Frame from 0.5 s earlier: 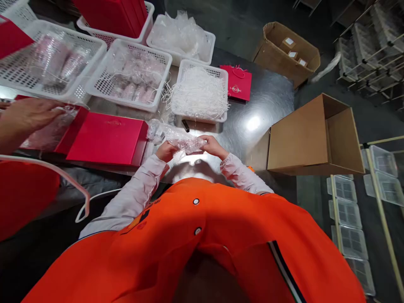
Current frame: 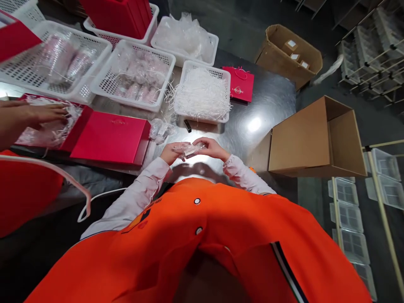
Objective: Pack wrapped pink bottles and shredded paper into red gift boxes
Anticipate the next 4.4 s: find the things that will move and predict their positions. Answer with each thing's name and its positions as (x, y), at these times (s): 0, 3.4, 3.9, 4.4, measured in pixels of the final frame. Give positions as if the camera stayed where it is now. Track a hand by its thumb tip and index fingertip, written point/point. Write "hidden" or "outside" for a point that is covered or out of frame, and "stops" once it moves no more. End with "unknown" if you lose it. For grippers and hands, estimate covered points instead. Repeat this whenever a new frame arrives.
left hand: (190, 149)/(190, 147) (207, 61)/(204, 64) unknown
right hand: (193, 155)/(194, 145) (231, 138)/(232, 144) (236, 144)/(242, 150) (228, 134)/(228, 139)

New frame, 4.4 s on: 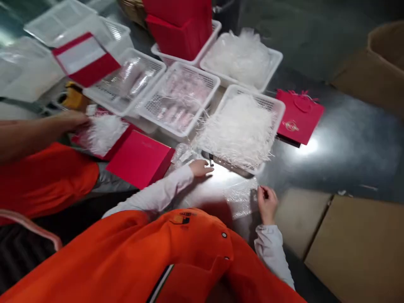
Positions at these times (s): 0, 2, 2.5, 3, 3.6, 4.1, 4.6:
clear bubble wrap pouch: (242, 199) (222, 210) (206, 218) (191, 226) (201, 206) (192, 221) (183, 228)
small cosmetic bottle: hidden hidden hidden (189, 229) (200, 207) (193, 222) (184, 229)
right hand: (257, 187)/(256, 189) (197, 210)/(193, 210) (184, 229)/(184, 220) (202, 227)/(199, 229) (214, 208)/(214, 198) (191, 233)/(198, 220) (190, 239)/(191, 219)

